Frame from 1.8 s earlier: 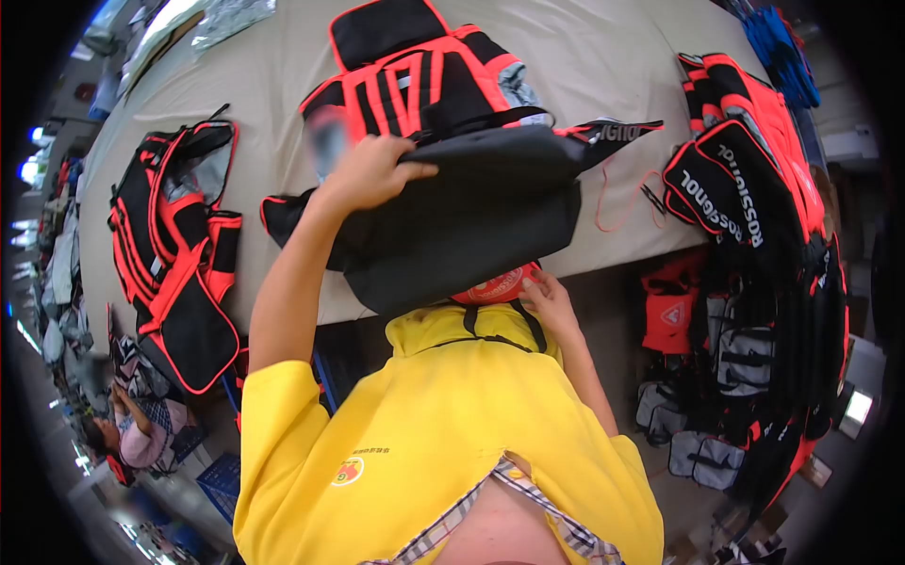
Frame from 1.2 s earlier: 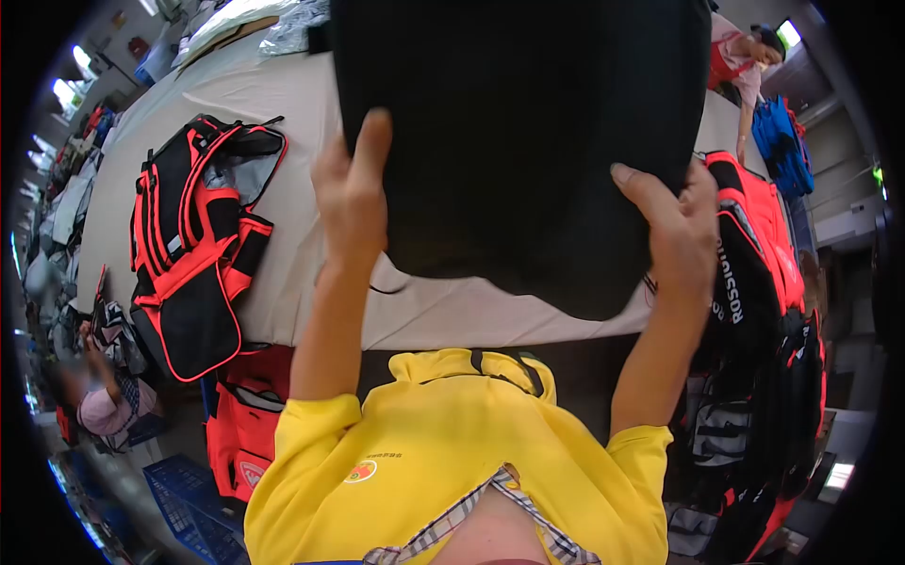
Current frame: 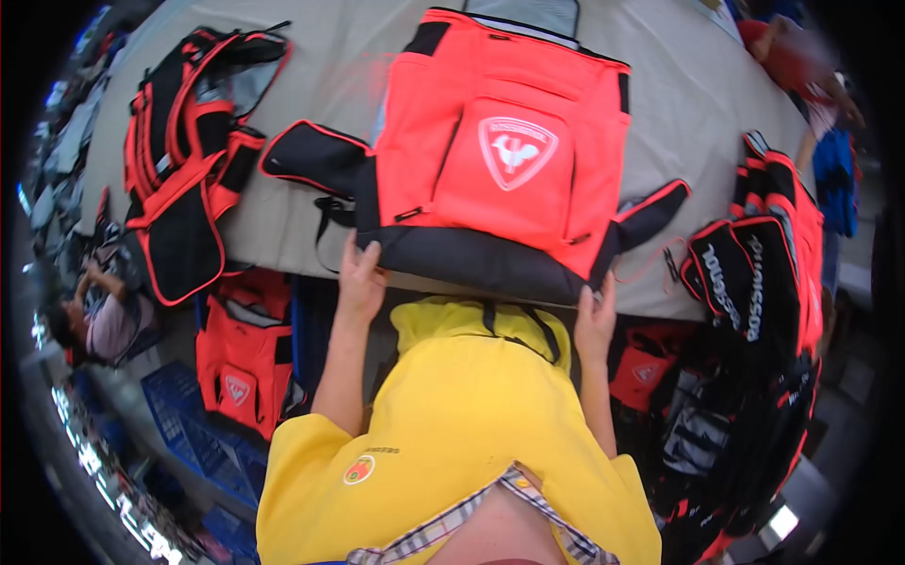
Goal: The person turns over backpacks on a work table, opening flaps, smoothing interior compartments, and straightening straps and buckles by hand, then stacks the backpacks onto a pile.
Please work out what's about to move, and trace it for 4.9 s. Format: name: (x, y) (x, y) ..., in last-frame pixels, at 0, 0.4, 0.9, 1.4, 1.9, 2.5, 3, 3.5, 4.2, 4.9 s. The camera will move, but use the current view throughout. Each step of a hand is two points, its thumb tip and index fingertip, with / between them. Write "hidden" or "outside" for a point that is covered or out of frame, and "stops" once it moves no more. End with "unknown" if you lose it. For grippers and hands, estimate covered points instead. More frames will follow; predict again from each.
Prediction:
red and black Rossignol backpack: (498, 162) (510, 168) (527, 153) (489, 123) (489, 134) (444, 104) (466, 103) (459, 84) (497, 116) (491, 110)
left hand: (377, 244)/(366, 223) (394, 271)/(388, 249) (396, 216)/(372, 187) (438, 225)/(423, 191) (436, 211)/(429, 182) (342, 145)/(336, 126) (388, 125)/(378, 123) (375, 73)/(392, 78) (468, 175)/(459, 148) (449, 190)/(443, 162)
right hand: (585, 290)/(607, 271) (594, 288)/(608, 267) (582, 283)/(594, 265) (567, 159)/(586, 152) (517, 339)/(499, 302) (397, 225)/(411, 177) (396, 223)/(412, 180) (401, 222)/(413, 180) (509, 154)/(510, 145) (493, 228)/(500, 219)

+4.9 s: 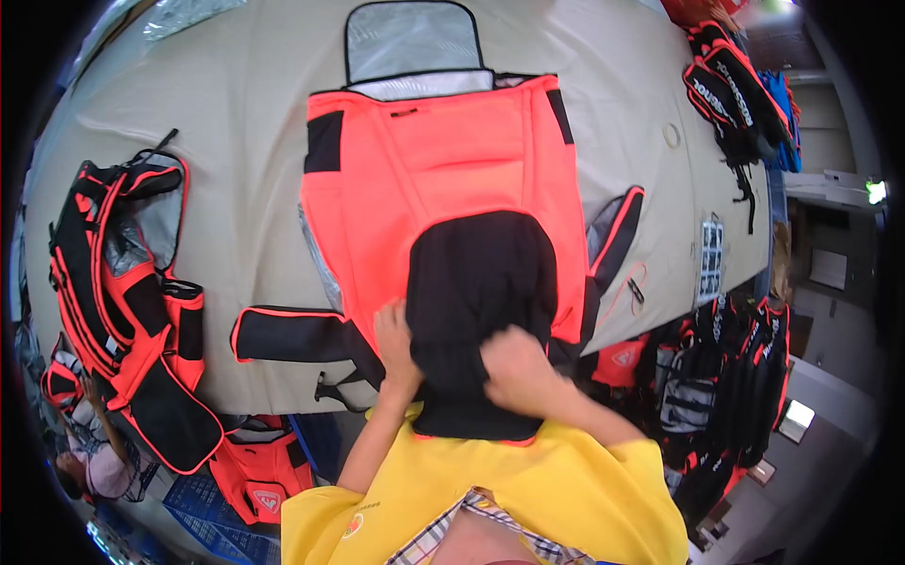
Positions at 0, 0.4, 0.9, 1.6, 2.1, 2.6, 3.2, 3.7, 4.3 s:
red and black Rossignol backpack: (445, 226) (467, 250) (443, 278) (470, 246) (455, 223) (463, 236) (473, 225) (462, 227) (449, 216)
left hand: (423, 321)/(409, 297) (416, 317)/(412, 300) (423, 331)/(416, 312) (467, 260)/(451, 250) (401, 241)/(419, 246) (425, 260)/(411, 246) (486, 250)/(468, 207) (446, 242)/(448, 240) (439, 233)/(438, 226)
right hand: (486, 373)/(492, 365) (563, 412)/(559, 388) (529, 184)/(528, 163) (563, 243)/(598, 199) (549, 220)/(539, 219) (553, 289)/(566, 251) (521, 342)/(517, 313) (475, 327)/(477, 281) (426, 264)/(429, 261)

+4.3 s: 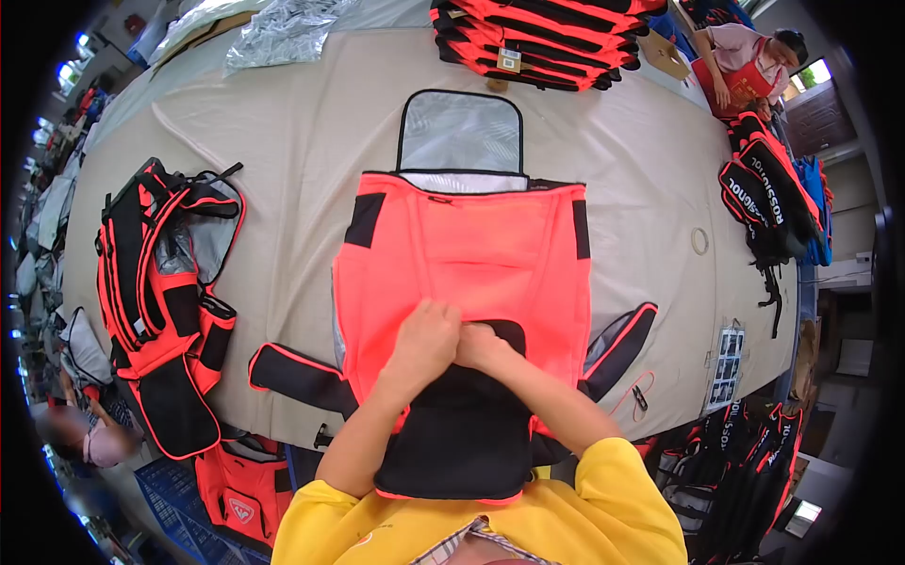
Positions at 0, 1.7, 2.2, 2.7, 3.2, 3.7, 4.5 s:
red and black Rossignol backpack: (464, 311) (511, 306) (500, 316) (527, 314) (547, 320) (517, 306) (468, 320)
left hand: (448, 326)/(449, 320) (460, 297)/(457, 280) (246, 405)/(255, 380) (533, 420)/(540, 388) (589, 418)/(600, 386) (588, 410)/(597, 407) (456, 293)/(432, 262)
right hand: (438, 348)/(441, 346) (521, 479)/(516, 455) (507, 451)/(519, 400) (626, 320)/(648, 317) (642, 373)/(641, 356) (635, 383)/(627, 361) (545, 266)/(554, 257)

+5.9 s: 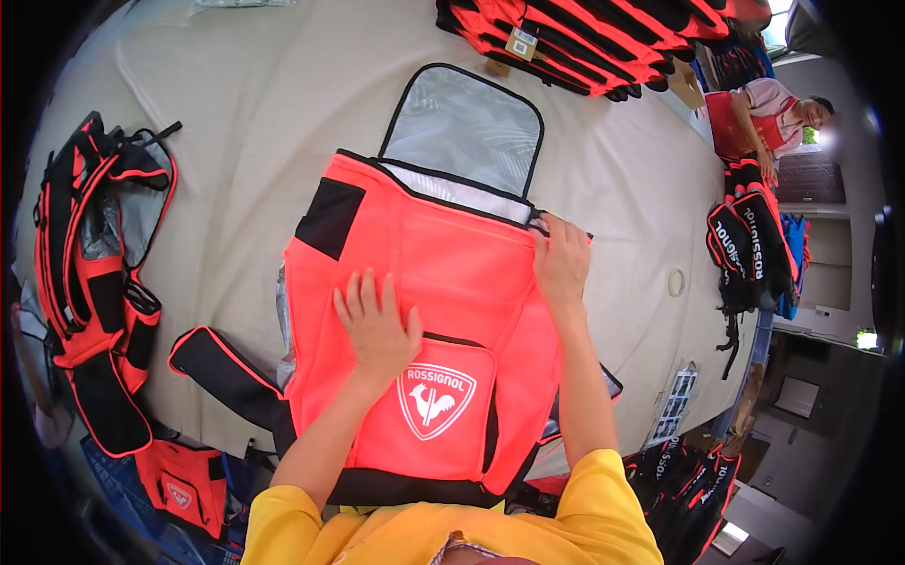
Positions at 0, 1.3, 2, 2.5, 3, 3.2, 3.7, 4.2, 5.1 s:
red and black Rossignol backpack: (424, 332) (461, 362) (415, 388) (438, 400) (444, 434) (436, 424) (456, 436) (752, 449) (685, 402)
left hand: (415, 307)/(392, 269) (434, 387)/(415, 394) (436, 381)/(420, 383) (435, 367)/(414, 370) (278, 434)/(247, 414) (304, 459)/(303, 445) (342, 496)/(337, 474) outside/(445, 546) (505, 476)/(491, 464)
right hand: (535, 229)/(548, 227) (458, 389)/(476, 379) (455, 382)/(461, 371) (456, 386)/(470, 371) (521, 494)/(526, 476) (464, 499)/(451, 476) (431, 502)/(418, 475) (755, 560)/(762, 533) (649, 441)/(641, 435)

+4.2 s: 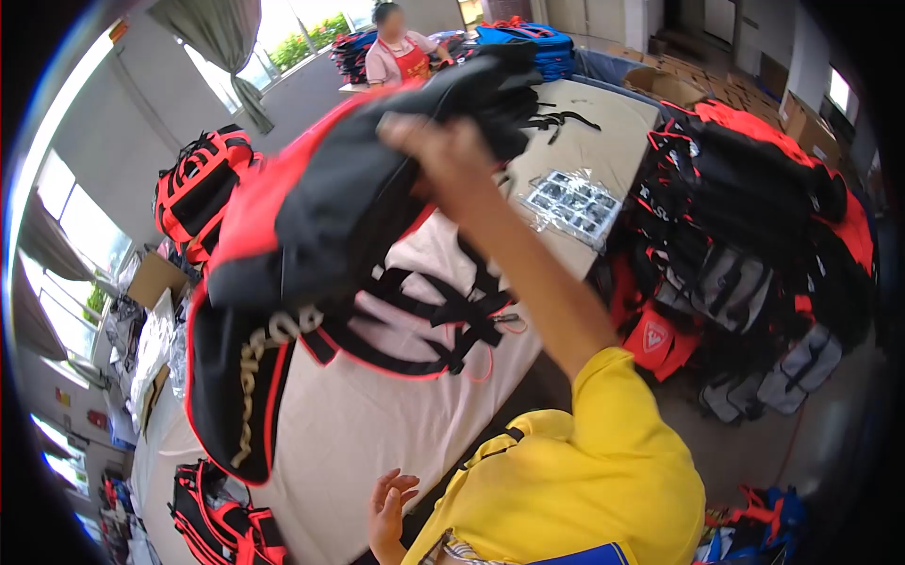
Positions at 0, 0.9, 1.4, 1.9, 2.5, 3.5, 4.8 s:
red and black Rossignol backpack: (339, 212) (548, 195) (529, 194) stops
red and black Rossignol backpack: (226, 516) (226, 516) (226, 516) (226, 516) (226, 516) (226, 516) (241, 547)
thin tape ring: (434, 204) (434, 204) (434, 204) (428, 224) (476, 338) (499, 332) (499, 332)
left hand: (395, 489)/(399, 474) (453, 406)/(448, 411) (437, 279)/(431, 273) (441, 230)/(439, 230) (492, 350)/(492, 346) outside (253, 544)/(260, 536)
right hand: (389, 135)/(400, 138) (598, 237)/(596, 244) (624, 311)/(625, 327) (638, 418)/(641, 429) (615, 374)/(617, 379) outside (413, 444)/(426, 432)

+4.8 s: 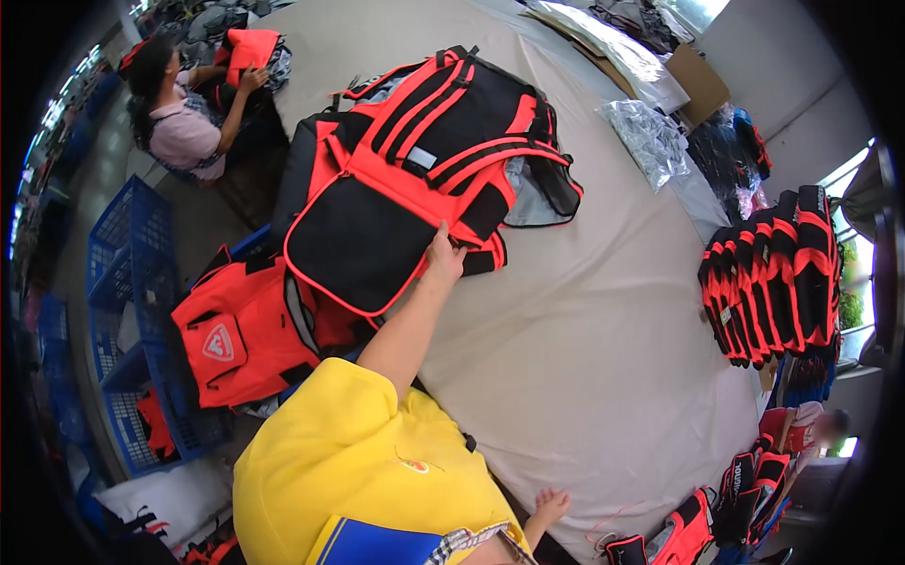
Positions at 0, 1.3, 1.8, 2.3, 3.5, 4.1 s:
red and black Rossignol backpack: (424, 169) (658, 421) (630, 482) (595, 458) (594, 429) (589, 423)
right hand: (563, 490)/(564, 490) (559, 521)/(569, 511) (495, 542)/(518, 536) (517, 552)/(549, 558) (604, 536)/(617, 522) (695, 511)/(709, 491)

